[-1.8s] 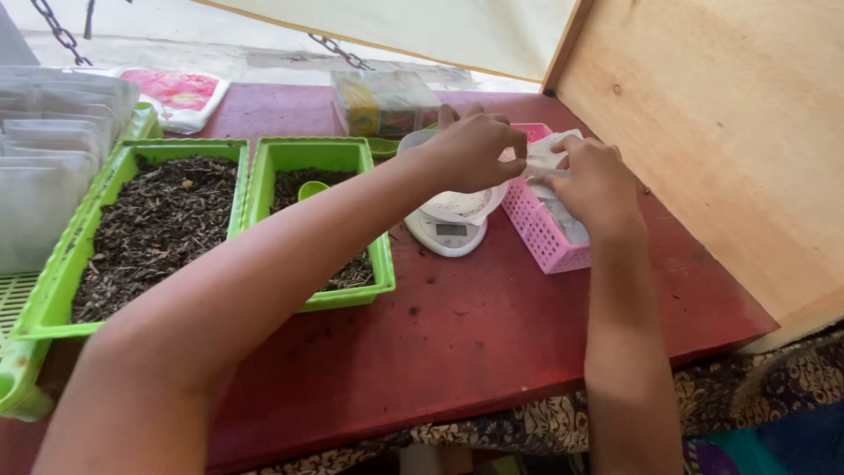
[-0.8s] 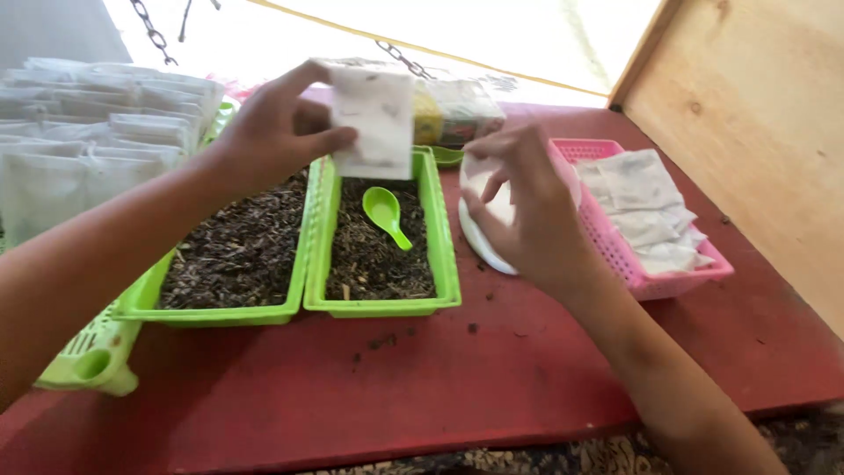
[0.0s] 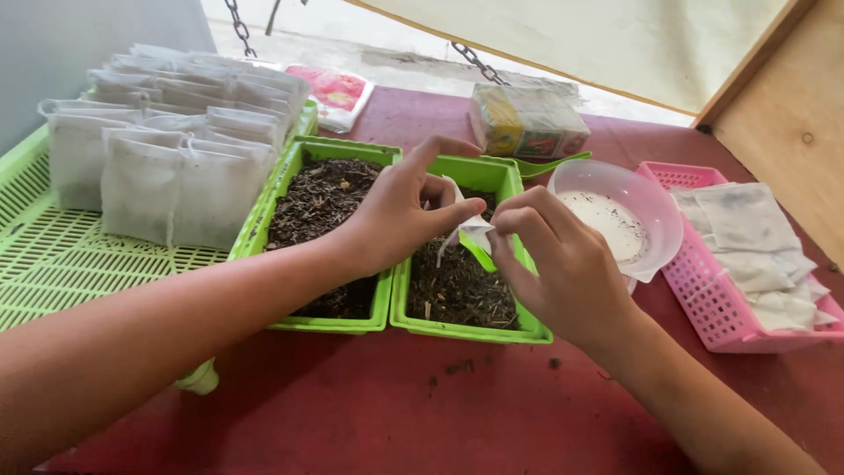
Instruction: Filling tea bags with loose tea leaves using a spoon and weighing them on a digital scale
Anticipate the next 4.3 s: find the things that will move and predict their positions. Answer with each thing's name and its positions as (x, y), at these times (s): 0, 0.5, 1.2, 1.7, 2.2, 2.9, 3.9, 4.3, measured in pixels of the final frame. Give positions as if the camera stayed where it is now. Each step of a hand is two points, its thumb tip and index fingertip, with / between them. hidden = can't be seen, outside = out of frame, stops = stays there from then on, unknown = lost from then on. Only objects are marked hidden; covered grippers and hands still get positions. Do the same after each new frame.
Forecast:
white drawstring tea bag: (467, 222) (471, 210) (475, 205) (486, 214) (472, 214) (480, 205) (468, 211) (476, 217)
left hand: (482, 207)/(481, 159) (456, 200)/(481, 186) (475, 169)/(490, 156) (492, 205)/(491, 200) (469, 183)/(494, 177) (440, 233)/(492, 162) (455, 232)/(482, 178) (472, 244)/(491, 188)
right hand: (490, 231)/(501, 231) (494, 227)/(497, 223) (508, 211)/(518, 197) (515, 195)/(527, 190) (505, 212)/(497, 214) (497, 223)/(499, 205) (490, 228)/(488, 223) (486, 231)/(485, 229)

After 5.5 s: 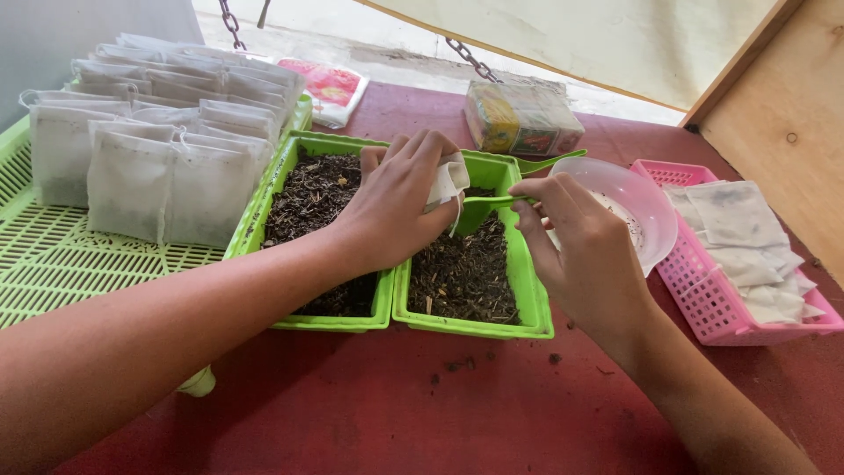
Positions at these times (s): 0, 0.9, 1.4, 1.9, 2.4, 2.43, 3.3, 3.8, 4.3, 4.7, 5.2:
green plastic spoon: (483, 207) (493, 206) (508, 251) (514, 266) (500, 254) (499, 253) (514, 204) (510, 208) (501, 205) (505, 199) (506, 210)
left hand: (457, 205)/(453, 166) (449, 182)/(440, 160) (451, 186)/(442, 163) (450, 191)/(443, 159) (449, 186)/(445, 158) (449, 186)/(445, 158) (450, 200)/(446, 169) (450, 197)/(447, 169) (448, 198)/(447, 170) (447, 199)/(443, 161) (459, 207)/(458, 158)
right hand: (517, 210)/(514, 195) (552, 198)/(516, 192) (545, 208)/(535, 214) (544, 203)/(530, 214) (536, 203)/(519, 211) (538, 201)/(520, 209) (575, 168)/(554, 169) (572, 168)/(553, 169) (566, 171)/(550, 171) (564, 176)/(553, 169) (560, 178)/(550, 174)

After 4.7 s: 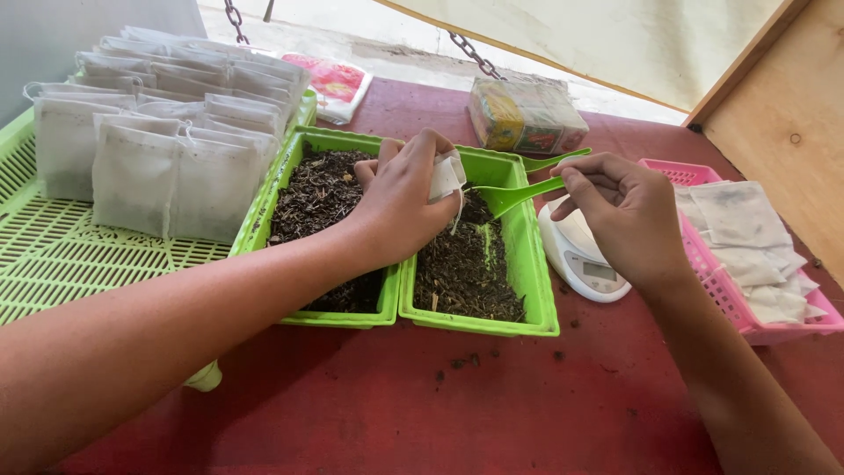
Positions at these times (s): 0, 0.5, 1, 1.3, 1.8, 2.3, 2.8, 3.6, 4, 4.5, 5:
white drawstring tea bag: (446, 175) (460, 176) (450, 184) (446, 180) (445, 185) (442, 182) (441, 182) (442, 184) (444, 189) (445, 189) (447, 197)
left hand: (452, 196)/(448, 158) (464, 204)/(464, 155) (447, 205)/(461, 163) (449, 205)/(457, 160) (460, 205)/(453, 169) (458, 204)/(449, 166) (456, 203)/(449, 166) (455, 204)/(451, 169) (461, 209)/(451, 178) (463, 220)/(457, 174) (456, 222)/(462, 179)
right hand: (570, 174)/(558, 167) (566, 176)/(556, 172) (586, 164)/(570, 165) (582, 165)/(566, 167) (585, 164)/(568, 167) (585, 162)/(569, 169) (592, 155)/(573, 163) (590, 154)/(572, 161) (588, 155)/(571, 162) (588, 151)/(572, 158) (540, 192)/(550, 169)

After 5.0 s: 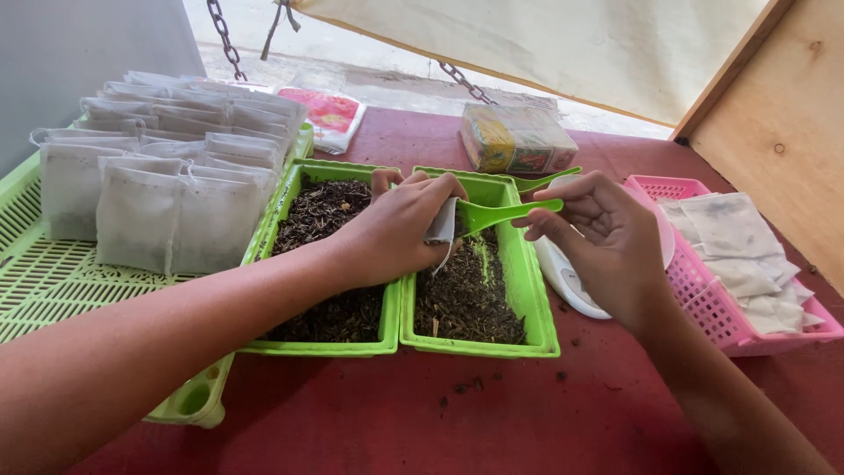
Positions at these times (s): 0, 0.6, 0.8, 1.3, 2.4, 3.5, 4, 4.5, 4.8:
white drawstring tea bag: (442, 222) (455, 222) (437, 197) (434, 178) (496, 207) (496, 205) (498, 209) (504, 208) (497, 196)
green plastic spoon: (494, 214) (482, 241) (488, 202) (481, 221) (480, 254) stops
left hand: (452, 246)/(455, 204) (480, 249)/(486, 204) (464, 226)/(460, 185) (450, 177)/(460, 183) (503, 249)/(490, 174) (484, 238)/(485, 215) (485, 241)/(481, 228) (487, 244)/(487, 217) (484, 238)/(485, 204)
right hand: (531, 216)/(539, 193) (516, 253)/(518, 269) (526, 248)/(539, 268) (507, 245)/(534, 259) (499, 241)/(517, 240) (491, 460)/(509, 444) unknown

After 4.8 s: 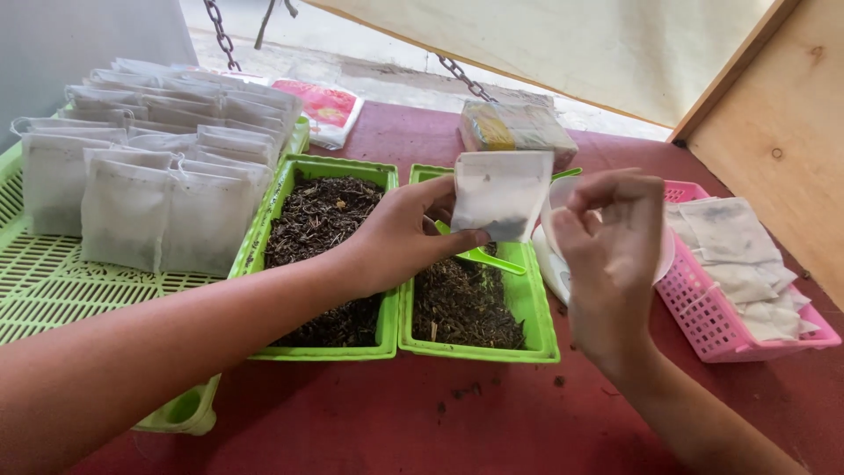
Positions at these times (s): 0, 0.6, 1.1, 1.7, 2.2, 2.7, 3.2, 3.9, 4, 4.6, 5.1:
white drawstring tea bag: (500, 197) (491, 188) (478, 202) (503, 210) (507, 185) (515, 184) (520, 185) (502, 171) (499, 175) (493, 203) (508, 192)
left hand: (486, 239)/(487, 204) (485, 227)/(486, 198) (474, 221)/(485, 199) (486, 239)/(483, 207) (491, 218)/(487, 206) (488, 226)/(488, 210) (491, 219)/(479, 190) (494, 221)/(495, 193) (488, 222)/(489, 203) (485, 220)/(489, 216) (481, 216)/(487, 193)
right hand: (561, 221)/(580, 204) (502, 227)/(500, 226) (506, 226)/(507, 221) (528, 213)/(515, 211) (516, 216)/(511, 216) (506, 212)/(493, 207) (498, 227)/(489, 211) (510, 220)/(496, 210) (510, 220)/(495, 210) (512, 228)/(500, 222) (507, 226)/(498, 199)

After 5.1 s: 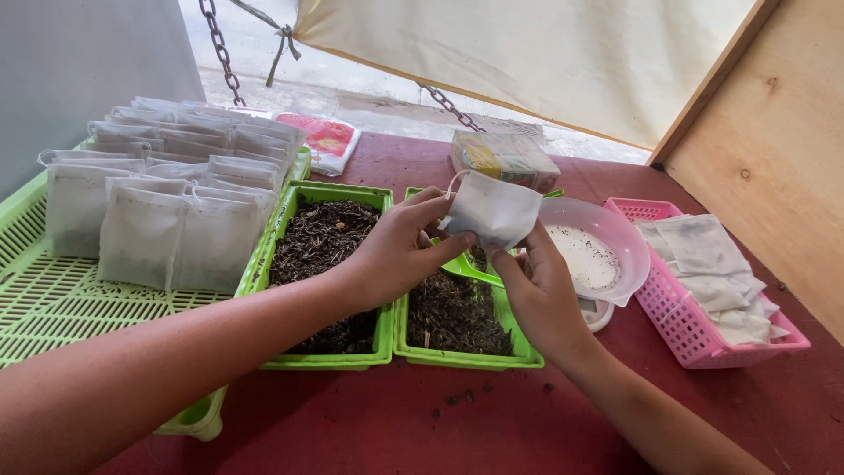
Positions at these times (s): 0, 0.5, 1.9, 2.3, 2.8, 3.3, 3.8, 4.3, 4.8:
white drawstring tea bag: (492, 211) (485, 211) (481, 221) (486, 226) (483, 222) (491, 214) (486, 223) (482, 225) (497, 222)
left hand: (468, 233)/(473, 213) (472, 228)/(469, 220) (472, 247)/(469, 238) (471, 233)/(462, 242) (469, 225)/(452, 236) (466, 239)/(466, 232) (472, 244)/(462, 244) (468, 241)/(466, 233) (483, 240)/(460, 242)
right hand: (493, 242)/(484, 218) (491, 250)/(483, 230) (489, 240)/(491, 244) (489, 248)/(492, 252) (489, 251)/(490, 243) (493, 239)/(496, 229) (488, 247)/(495, 241) (483, 248)/(487, 240) (484, 247)/(483, 229)

